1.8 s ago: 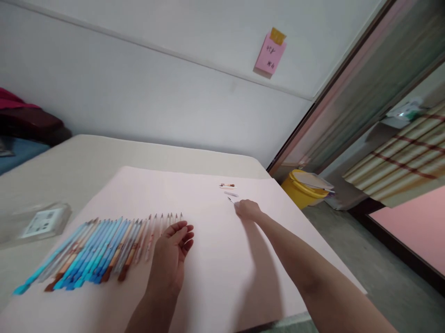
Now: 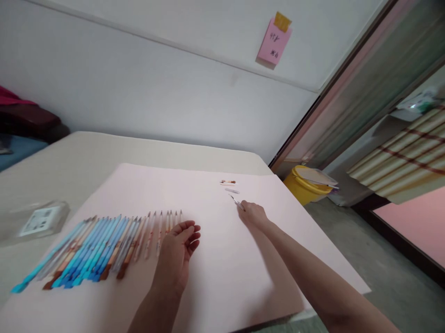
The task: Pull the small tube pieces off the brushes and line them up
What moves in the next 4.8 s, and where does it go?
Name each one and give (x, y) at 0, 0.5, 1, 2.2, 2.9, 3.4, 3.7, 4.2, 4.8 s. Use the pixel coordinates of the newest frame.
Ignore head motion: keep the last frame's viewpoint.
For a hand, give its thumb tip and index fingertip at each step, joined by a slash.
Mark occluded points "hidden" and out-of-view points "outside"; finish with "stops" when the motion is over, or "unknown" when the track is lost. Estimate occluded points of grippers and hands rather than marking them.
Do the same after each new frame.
grey pen front barrel: (239, 204) (233, 204) (202, 236) (225, 233) (237, 230) (234, 232) (229, 235) (214, 258) (192, 240)
thin white pen refill: (236, 203) (228, 198) (192, 231) (196, 258) (224, 245) (223, 246) (220, 259) (212, 269) (194, 271)
left hand: (195, 227)/(193, 223) (194, 226)/(192, 223) (178, 217)/(184, 213) (198, 229)/(199, 233) (228, 246)/(229, 255) (227, 246)/(227, 253) (224, 242)/(224, 241) (218, 236)/(221, 239) (196, 228)/(198, 232)
right hand: (240, 205)/(243, 209) (237, 209)/(237, 210) (205, 249)/(207, 249) (219, 242)/(218, 241) (239, 226)/(234, 227) (235, 228)/(229, 231) (229, 232)/(226, 237) (216, 246)/(215, 229) (232, 195)/(231, 192)

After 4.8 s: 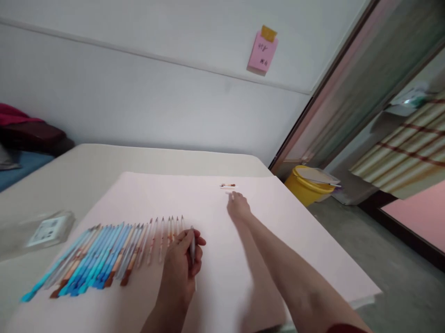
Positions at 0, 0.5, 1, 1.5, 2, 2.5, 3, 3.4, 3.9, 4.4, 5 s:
grey pen front barrel: (193, 242) (185, 234) (170, 238) (192, 241) (195, 239) (195, 237) stops
grey pen rear barrel: (231, 193) (217, 212) (190, 277) (205, 264) (208, 263) stops
thin white pen refill: (195, 273) (191, 262) (180, 262) hidden hidden hidden hidden hidden hidden hidden hidden
left hand: (195, 230)/(198, 234) (185, 224)/(188, 220) (168, 226)/(170, 222) (189, 230)/(191, 226) (190, 229)/(192, 227) (194, 232)/(191, 221) (195, 230)/(192, 223) (196, 231)/(191, 223) (198, 232)/(191, 221) stops
right hand: (232, 198)/(231, 195) (220, 217)/(219, 221) (195, 285)/(195, 292) (208, 269)/(206, 271) (213, 261)/(207, 271) (212, 259)/(206, 267) stops

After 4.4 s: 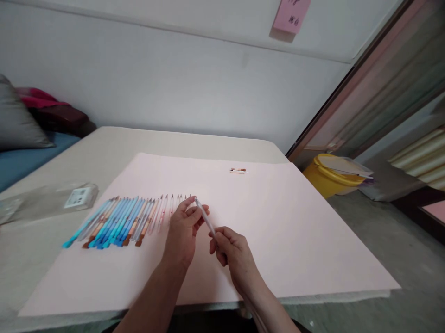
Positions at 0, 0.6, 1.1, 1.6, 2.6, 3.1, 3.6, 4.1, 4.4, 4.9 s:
grey pen rear barrel: (212, 230) (211, 233) (212, 231) (214, 231) (216, 240) (207, 240) (204, 243) (203, 242) (206, 244) (203, 225)
left hand: (202, 207)/(196, 198) (204, 208)/(198, 200) (204, 207)/(197, 197) (203, 208)/(197, 197) (201, 208)/(195, 198) (197, 207)/(191, 198) (197, 206)/(193, 197) (199, 206)/(194, 197) (200, 207)/(194, 198) (176, 202)/(169, 198)
right hand: (217, 231)/(210, 238) (214, 232)/(208, 238) (216, 230)/(209, 237) (218, 230)/(210, 237) (222, 228)/(210, 230) (211, 257)/(206, 233) (207, 262)/(201, 238) (205, 259)/(197, 242) (209, 248)/(205, 230) (206, 232)/(203, 224)

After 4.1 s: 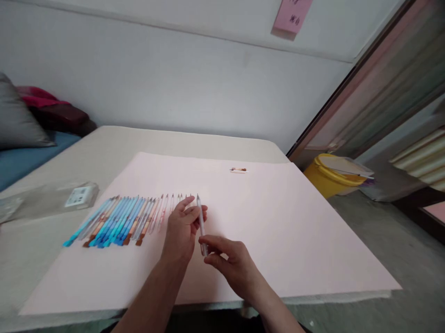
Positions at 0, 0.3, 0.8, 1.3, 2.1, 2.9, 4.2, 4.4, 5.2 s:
grey pen front barrel: (200, 211) (200, 212) (201, 206) (194, 202) stops
grey pen rear barrel: (204, 241) (207, 243) (204, 225) (195, 218) (200, 222) stops
thin white pen refill: (238, 169) (238, 169) (238, 169) (238, 169) (238, 169) (238, 169) (231, 175) (234, 175) (227, 224)
cream pen front barrel: (238, 172) (238, 172) (238, 172) (238, 172) (238, 172) (238, 172) (238, 172) (238, 172) (214, 231)
left hand: (199, 205)/(194, 197) (201, 207)/(195, 198) (176, 201)/(169, 197) (169, 202)/(164, 197) (178, 202)/(173, 197) (189, 201)/(186, 196) (201, 202)/(198, 199) (214, 206)/(212, 205) (226, 222)/(226, 219)
right hand: (205, 259)/(198, 241) (209, 247)/(206, 230) (207, 232)/(204, 224) (198, 220)/(195, 218) (209, 214)/(206, 210) (244, 173)/(245, 167) (233, 178)/(233, 177) (235, 180)/(235, 184) (224, 221)/(228, 227)

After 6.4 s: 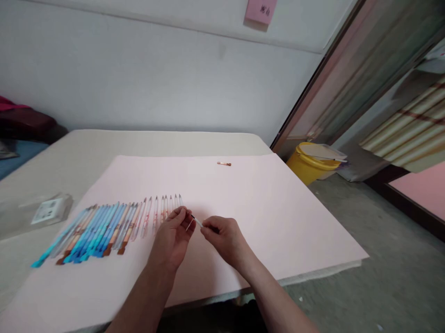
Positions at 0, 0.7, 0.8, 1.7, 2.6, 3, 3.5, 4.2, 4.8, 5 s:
thin white pen refill: (199, 223) (201, 222) (201, 222) (209, 214) (246, 202) (243, 202) (207, 238) (204, 230) (215, 239) (212, 228)
cream pen front barrel: (189, 224) (192, 224) (192, 225) (203, 220) (236, 225) (234, 230) (186, 207) (190, 207) (200, 214) (200, 214)
left hand: (186, 210)/(184, 209) (196, 213)/(196, 214) (197, 213)/(197, 214) (206, 209)/(208, 209) (235, 230)/(234, 222) (234, 234)/(234, 227) (183, 202)/(180, 204) (190, 203)/(187, 198) (203, 209)/(201, 204) (201, 209)/(200, 210)
right hand: (205, 228)/(204, 237) (205, 225)/(201, 223) (205, 226)/(199, 208) (215, 223)/(206, 204) (247, 201)/(247, 182) (245, 201)/(249, 182) (207, 237)/(195, 214) (209, 234)/(199, 220) (211, 229)/(208, 220) (210, 223)/(215, 220)

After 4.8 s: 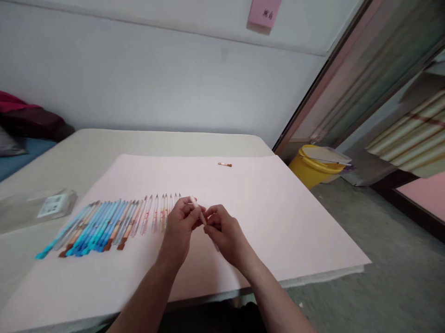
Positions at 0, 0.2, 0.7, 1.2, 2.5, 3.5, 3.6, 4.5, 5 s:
thin white pen refill: (211, 237) (209, 226) (217, 233) (209, 228) (171, 199) hidden hidden hidden hidden
cream pen front barrel: (197, 211) (197, 211) (204, 219) (196, 219) (156, 197) (169, 199) (170, 198) (175, 198) (172, 200)
brown-topped pen rear barrel: (225, 165) (225, 165) (225, 165) (225, 165) (185, 202) (196, 217) (195, 218) (187, 219) (183, 222)
left hand: (201, 207)/(199, 202) (199, 207)/(198, 208) (206, 215)/(206, 218) (201, 212)/(198, 215) (156, 192)/(153, 196) (173, 194)/(169, 193) (174, 196)/(170, 195) (177, 199)/(181, 198) (181, 200)/(180, 207)
right hand: (208, 227)/(206, 218) (208, 221)/(212, 218) (225, 208)/(219, 204) (219, 205)/(210, 210) (187, 204)/(183, 207) (199, 221)/(193, 220) (198, 221)/(191, 221) (188, 227)/(185, 220) (183, 226)/(181, 227)

